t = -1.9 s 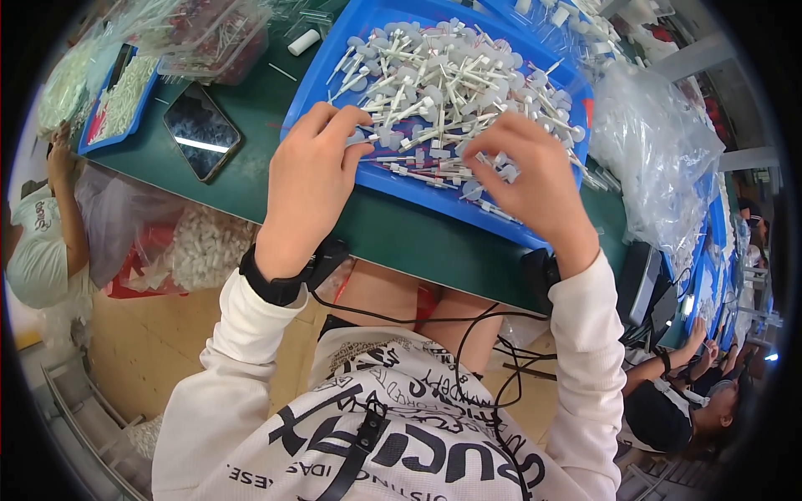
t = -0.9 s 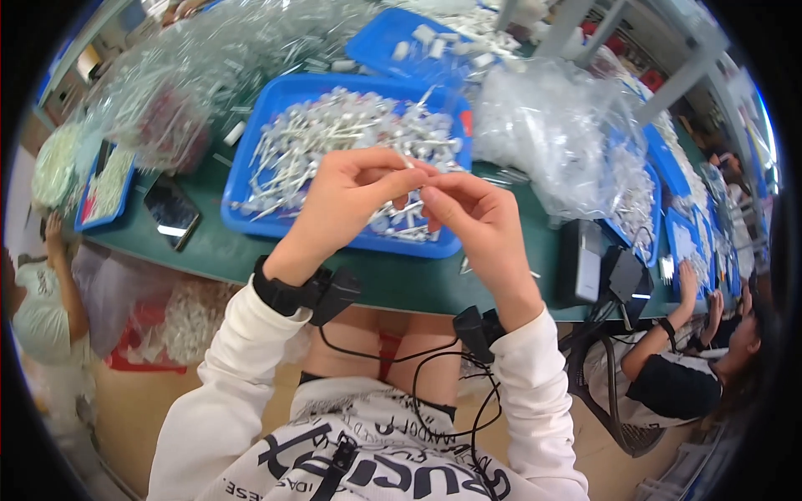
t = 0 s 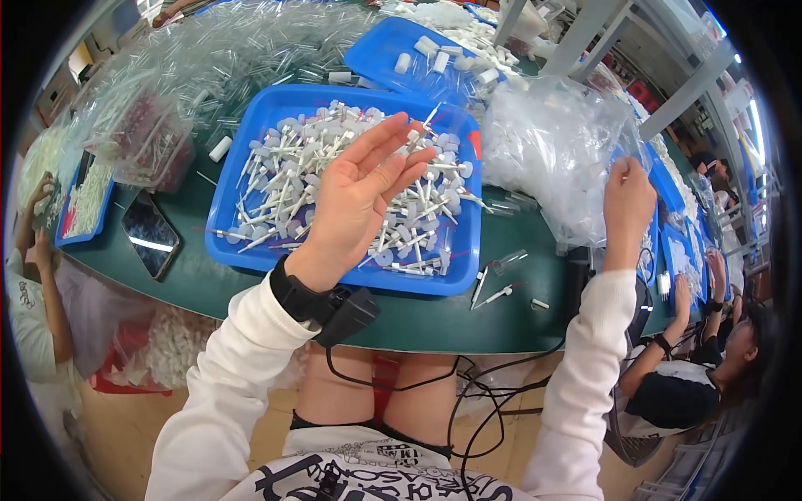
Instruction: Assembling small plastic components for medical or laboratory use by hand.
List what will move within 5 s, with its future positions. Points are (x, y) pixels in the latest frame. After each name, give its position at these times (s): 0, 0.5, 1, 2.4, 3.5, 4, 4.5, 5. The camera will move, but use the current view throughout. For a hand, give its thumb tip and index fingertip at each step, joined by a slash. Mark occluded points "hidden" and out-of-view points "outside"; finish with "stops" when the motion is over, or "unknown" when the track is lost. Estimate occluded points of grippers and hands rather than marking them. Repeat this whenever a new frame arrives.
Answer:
white plastic applicator stick: (433, 175) (433, 162) (409, 184) (417, 179) hidden hidden hidden hidden
translucent round plastic disc: hidden (457, 151) (464, 157) (434, 171) (431, 174) stops
left hand: (402, 157)/(404, 119) (419, 177)/(419, 138) (405, 155)/(434, 171) (411, 174)/(409, 165) (407, 180)/(410, 170) stops
right hand: (616, 165)/(620, 160) (456, 149)/(441, 137) (469, 152)/(457, 138) (451, 165)/(428, 152) (439, 177)/(428, 156) (436, 189)/(431, 162) stops

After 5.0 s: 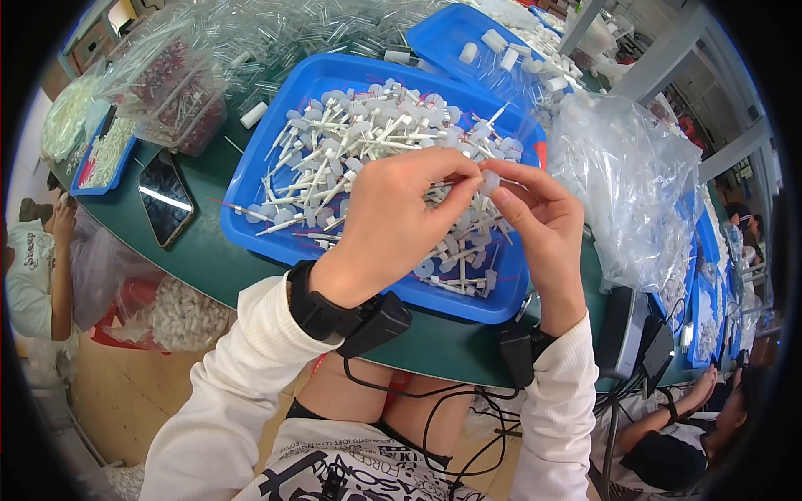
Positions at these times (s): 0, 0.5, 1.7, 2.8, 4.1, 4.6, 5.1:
translucent round plastic disc: (489, 182) (487, 182) (504, 173) (487, 192) hidden hidden hidden

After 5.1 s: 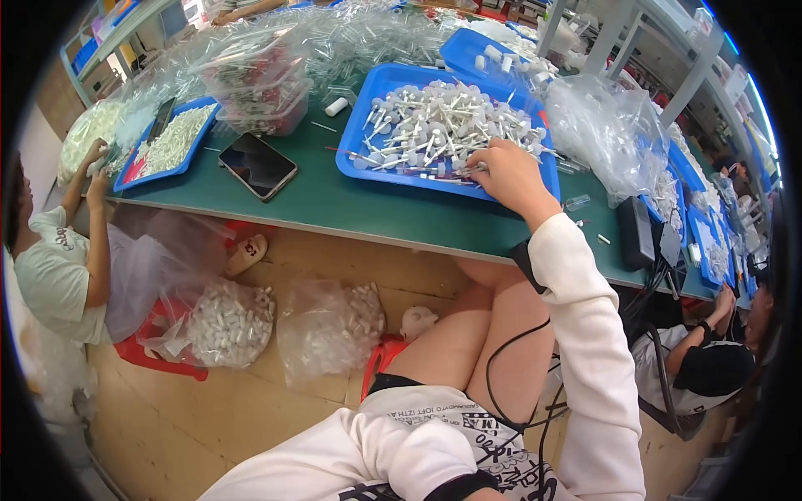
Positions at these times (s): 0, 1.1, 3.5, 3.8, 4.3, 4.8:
white plastic applicator stick: hidden (522, 138) (498, 149) (496, 153) (500, 147) (522, 161)
right hand: (477, 174)/(474, 169) (520, 119)/(514, 124) (597, 240)/(593, 354) (478, 306)/(490, 310) (475, 342)/(491, 337) (574, 338)/(577, 338)

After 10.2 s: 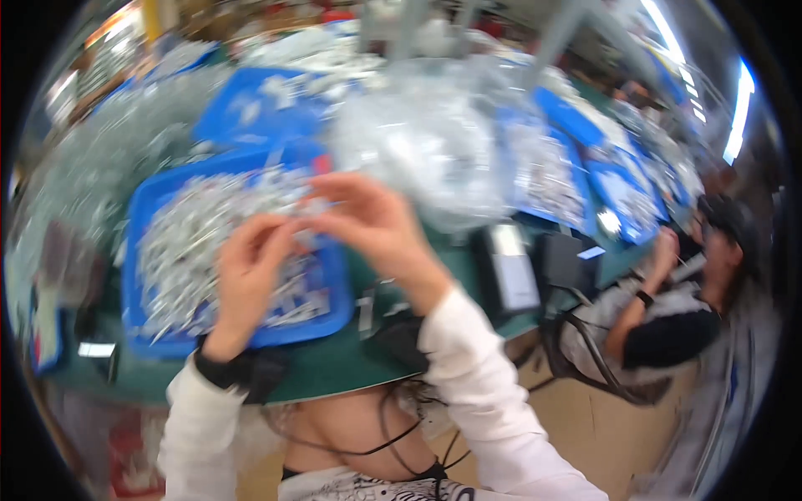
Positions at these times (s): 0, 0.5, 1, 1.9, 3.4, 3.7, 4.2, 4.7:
translucent round plastic disc: (288, 206) (275, 210) (262, 215) (247, 221) (266, 227) (265, 220) (273, 229) (269, 233)
left hand: (287, 232)/(293, 227) (218, 227)/(223, 213) (212, 230)/(217, 214) (223, 236)/(227, 225) (241, 236)/(251, 234) (246, 243)/(252, 232) stops
right hand: (319, 217)/(313, 184) (280, 218)/(281, 196) (269, 232)/(268, 206) (272, 238)/(271, 215) (280, 244)/(273, 223) (281, 237)/(275, 215) (283, 246)/(281, 223) (282, 248)/(281, 229)

